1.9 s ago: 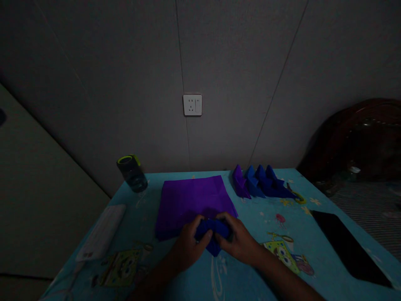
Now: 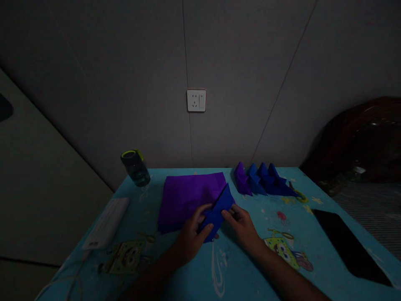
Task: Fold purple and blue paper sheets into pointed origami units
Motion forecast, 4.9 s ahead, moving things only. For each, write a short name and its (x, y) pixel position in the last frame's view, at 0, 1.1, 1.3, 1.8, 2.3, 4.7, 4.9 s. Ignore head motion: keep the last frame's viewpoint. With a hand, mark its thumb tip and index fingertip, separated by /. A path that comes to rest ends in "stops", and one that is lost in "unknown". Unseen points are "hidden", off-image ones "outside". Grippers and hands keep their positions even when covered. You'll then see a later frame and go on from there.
blue paper boat: (217, 214) (220, 221) (215, 229) (211, 220) (213, 218) (208, 218) (209, 221)
left hand: (214, 223)/(212, 207) (223, 241)/(224, 246) (209, 224)/(226, 238) (218, 225)/(213, 215) (213, 219)/(215, 234) (203, 213)/(212, 210) (207, 217)/(209, 212)
right hand: (222, 210)/(222, 215) (225, 208)/(216, 215) (228, 206)/(218, 211) (223, 211)/(215, 216) (219, 212)/(218, 218) (216, 221)/(209, 212) (216, 220)/(213, 209)

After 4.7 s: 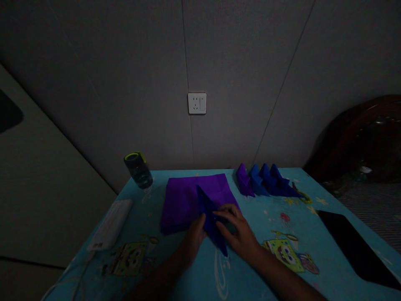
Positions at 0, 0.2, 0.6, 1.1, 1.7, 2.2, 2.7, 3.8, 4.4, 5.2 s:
blue paper boat: (211, 219) (212, 222) (217, 228) (214, 225) (202, 208) (239, 213) (322, 238) stops
purple paper sheet: (191, 199) (191, 199) (191, 199) (191, 199) (191, 199) (191, 199) (191, 199) (199, 206) (195, 202) (197, 201)
left hand: (206, 214)/(214, 212) (210, 219)/(212, 214) (212, 221)/(212, 213) (220, 228)/(217, 213) (206, 209)/(205, 206) (212, 219)/(215, 211) (221, 227)/(225, 231) (183, 195)/(184, 191) (172, 198)/(172, 193) (173, 194)/(174, 190)
right hand: (218, 223)/(212, 214) (218, 221)/(215, 211) (221, 220)/(215, 216) (221, 221)/(214, 215) (211, 244)/(209, 226) (259, 246)/(251, 240) (348, 271)/(338, 264) (238, 214)/(237, 214) (230, 205)/(233, 204) (236, 202)/(233, 196)

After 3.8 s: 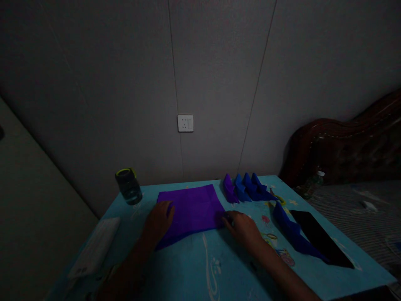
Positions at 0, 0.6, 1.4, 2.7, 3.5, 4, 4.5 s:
purple paper sheet: (190, 211) (187, 210) (189, 208) (199, 221) (201, 227) (199, 223) (202, 221)
left hand: (174, 207)/(175, 203) (163, 211)/(163, 207) (164, 208)/(165, 203) (181, 216)/(180, 203) (175, 218)/(183, 216) (168, 206)/(177, 199) (185, 219)/(183, 205)
right hand: (225, 219)/(225, 220) (219, 213)/(221, 212) (223, 209)/(221, 204) (218, 208)/(217, 204) (224, 200)/(218, 198) (219, 210)/(221, 195) (217, 211)/(216, 206)

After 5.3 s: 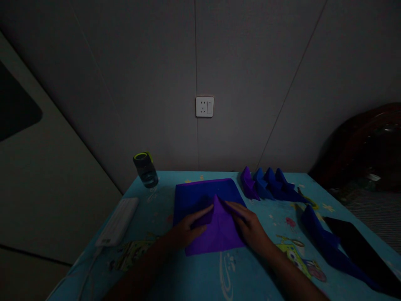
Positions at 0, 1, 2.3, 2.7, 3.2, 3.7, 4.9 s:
purple paper sheet: (217, 228) (210, 229) (212, 231) (218, 226) (215, 211) (218, 206) (218, 206)
left hand: (207, 226)/(212, 205) (208, 223)/(213, 209) (207, 226)/(216, 215) (209, 227)/(213, 211) (197, 208)/(198, 198) (199, 208)/(198, 198) (200, 209)/(201, 200)
right hand: (232, 214)/(223, 202) (219, 251)/(213, 215) (222, 228)/(215, 216) (226, 218)/(226, 199) (239, 203)/(241, 192) (241, 201)/(241, 196) (244, 200)/(245, 194)

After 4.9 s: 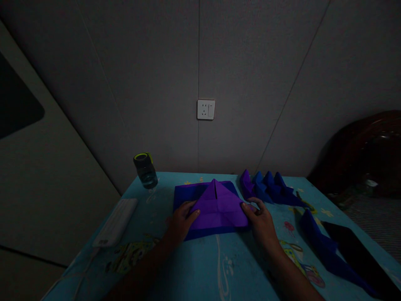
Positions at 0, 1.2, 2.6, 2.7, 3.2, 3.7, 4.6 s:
purple paper sheet: (217, 207) (217, 208) (215, 194) (215, 196) (211, 201) (209, 210) (218, 219)
left hand: (199, 210)/(200, 202) (192, 207)/(193, 202) (193, 207)/(194, 199) (193, 207)/(195, 202) (210, 222)/(209, 210) (202, 211)/(192, 192) (207, 219)/(202, 227)
right hand: (243, 203)/(244, 197) (237, 209)/(236, 204) (238, 206)/(239, 197) (239, 208)/(238, 201) (219, 229)/(214, 216) (228, 221)/(222, 209) (233, 215)/(230, 218)

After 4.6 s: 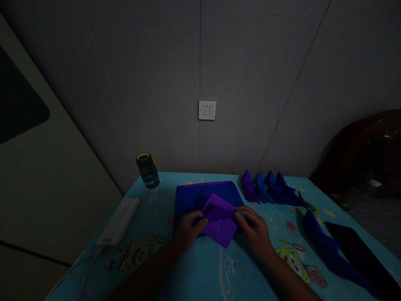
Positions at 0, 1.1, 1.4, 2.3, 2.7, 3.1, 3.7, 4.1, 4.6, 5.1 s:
purple paper sheet: (220, 219) (220, 212) (219, 207) (217, 220) (214, 222) (218, 218) (217, 214) (216, 215) (218, 233) (221, 217)
left hand: (209, 219)/(204, 227) (205, 218)/(206, 206) (206, 221)/(204, 220) (214, 227)/(213, 222) (217, 237)/(214, 219) (215, 229)/(214, 220) (203, 219)/(213, 211) (215, 226)/(211, 211) (217, 238)/(215, 230) (205, 214)/(202, 207)
right hand: (235, 215)/(232, 218) (235, 222)/(231, 220) (238, 216)/(234, 219) (222, 227)/(218, 212) (219, 231)/(215, 218) (225, 224)/(223, 206) (235, 222)/(225, 216) (224, 220)/(226, 205) (218, 230)/(216, 228) (238, 211)/(236, 209)

